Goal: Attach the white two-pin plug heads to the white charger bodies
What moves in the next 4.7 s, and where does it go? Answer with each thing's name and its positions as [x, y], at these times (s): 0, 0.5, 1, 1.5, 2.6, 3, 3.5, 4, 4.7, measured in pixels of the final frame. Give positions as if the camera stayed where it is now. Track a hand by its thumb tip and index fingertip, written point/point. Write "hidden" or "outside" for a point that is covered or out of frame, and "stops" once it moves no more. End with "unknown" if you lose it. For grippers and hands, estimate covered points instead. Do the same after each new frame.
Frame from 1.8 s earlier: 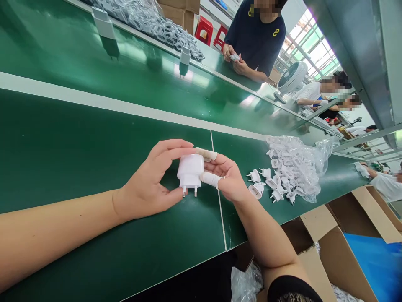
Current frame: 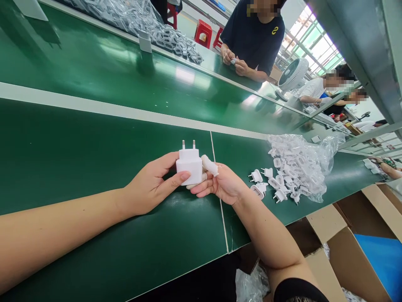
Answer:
white charger body: [190, 170] [186, 173] hidden hidden [102, 62] hidden hidden hidden hidden
white two-pin plug head: [189, 154] [186, 152] hidden hidden [98, 47] hidden hidden hidden hidden
left hand: [188, 173]/[195, 161] [195, 160]/[196, 168] [197, 179]/[200, 151] [198, 175]/[198, 149] [144, 88]/[129, 74] [202, 183]/[200, 170] [201, 183]/[203, 169] [198, 187]/[199, 178] [195, 186]/[196, 175]
right hand: [196, 158]/[187, 171] [186, 185]/[190, 156] [200, 175]/[198, 149] [205, 173]/[200, 149] [197, 169]/[187, 161] [187, 178]/[187, 182] [195, 171]/[185, 184] [194, 177]/[175, 194] [190, 193]/[172, 190]

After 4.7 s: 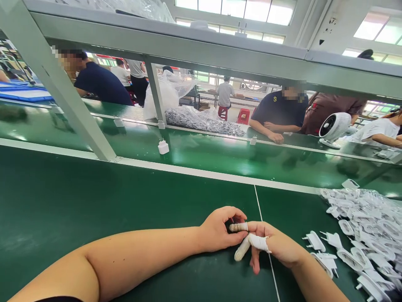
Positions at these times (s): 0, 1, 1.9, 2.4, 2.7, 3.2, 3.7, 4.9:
white two-pin plug head: [315, 242] [315, 242] [315, 242] [315, 242] [315, 242] [315, 242] [315, 242] [290, 205]
left hand: [246, 235]/[246, 224] [243, 236]/[239, 236] [245, 234]/[245, 232] [245, 233]/[246, 233] [245, 239]/[246, 235] [246, 238]/[246, 235] [248, 239]/[245, 236] [250, 215]/[241, 222]
right hand: [244, 237]/[228, 234] [242, 261]/[232, 247] [243, 261]/[240, 248] [242, 261]/[238, 247] [239, 268]/[238, 252] [239, 275]/[232, 248] [239, 268]/[233, 248] [290, 201]/[284, 191]

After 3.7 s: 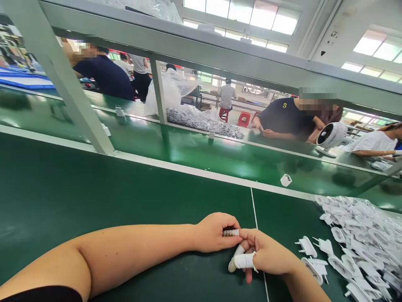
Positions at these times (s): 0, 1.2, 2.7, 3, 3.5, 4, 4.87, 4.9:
white charger body: [286, 180] [286, 180] [249, 183] [248, 226] [239, 225] [231, 225] stops
white two-pin plug head: [307, 246] [283, 209] [267, 202] [257, 213] [250, 224] [236, 228] stops
left hand: [240, 241]/[238, 238] [243, 216]/[235, 223] [246, 185]/[243, 179] [240, 232]/[237, 222] [241, 241]/[240, 234] [239, 239]/[240, 238] stops
right hand: [230, 269]/[224, 250] [283, 205]/[278, 195] [266, 204]/[266, 202] [257, 218]/[257, 210] [250, 227]/[252, 213] [239, 230]/[234, 223] [241, 228]/[234, 226] [241, 228]/[234, 226]

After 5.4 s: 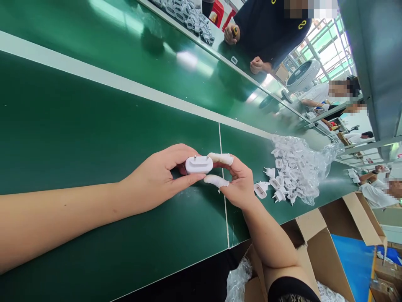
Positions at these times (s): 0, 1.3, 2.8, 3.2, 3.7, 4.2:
white charger body: [199, 167] [204, 169] [115, 47] [101, 33] stops
white two-pin plug head: [199, 163] [206, 158] [112, 34] [95, 12] stops
left hand: [204, 174]/[201, 167] [203, 180]/[207, 155] [139, 46]/[114, 18] [156, 144]/[140, 117] [201, 214]/[204, 193] [201, 180]/[204, 174]
right hand: [203, 180]/[208, 158] [208, 179]/[214, 161] [195, 173]/[197, 149] [200, 170]/[198, 151] [205, 174]/[211, 146] unknown

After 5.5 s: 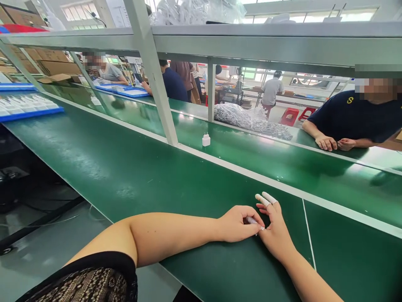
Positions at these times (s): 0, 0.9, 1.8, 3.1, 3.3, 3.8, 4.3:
left hand: [259, 229]/[262, 229] [258, 233]/[260, 231] [262, 234]/[261, 233] [259, 234]/[259, 235] stops
right hand: [253, 217]/[256, 196] [251, 219]/[248, 203] [249, 219]/[247, 204] [251, 222]/[245, 205] stops

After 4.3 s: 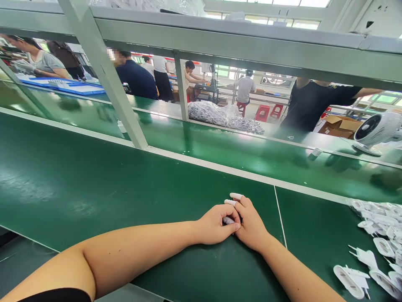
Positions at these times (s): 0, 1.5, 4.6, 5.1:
bunch of white plug heads: hidden [359, 262] [349, 245] [343, 246]
white two-pin plug head: hidden hidden [313, 206] [307, 201]
right hand: [230, 218]/[224, 204] [323, 250]/[345, 243] [361, 242]/[369, 237] [306, 213]/[303, 201]

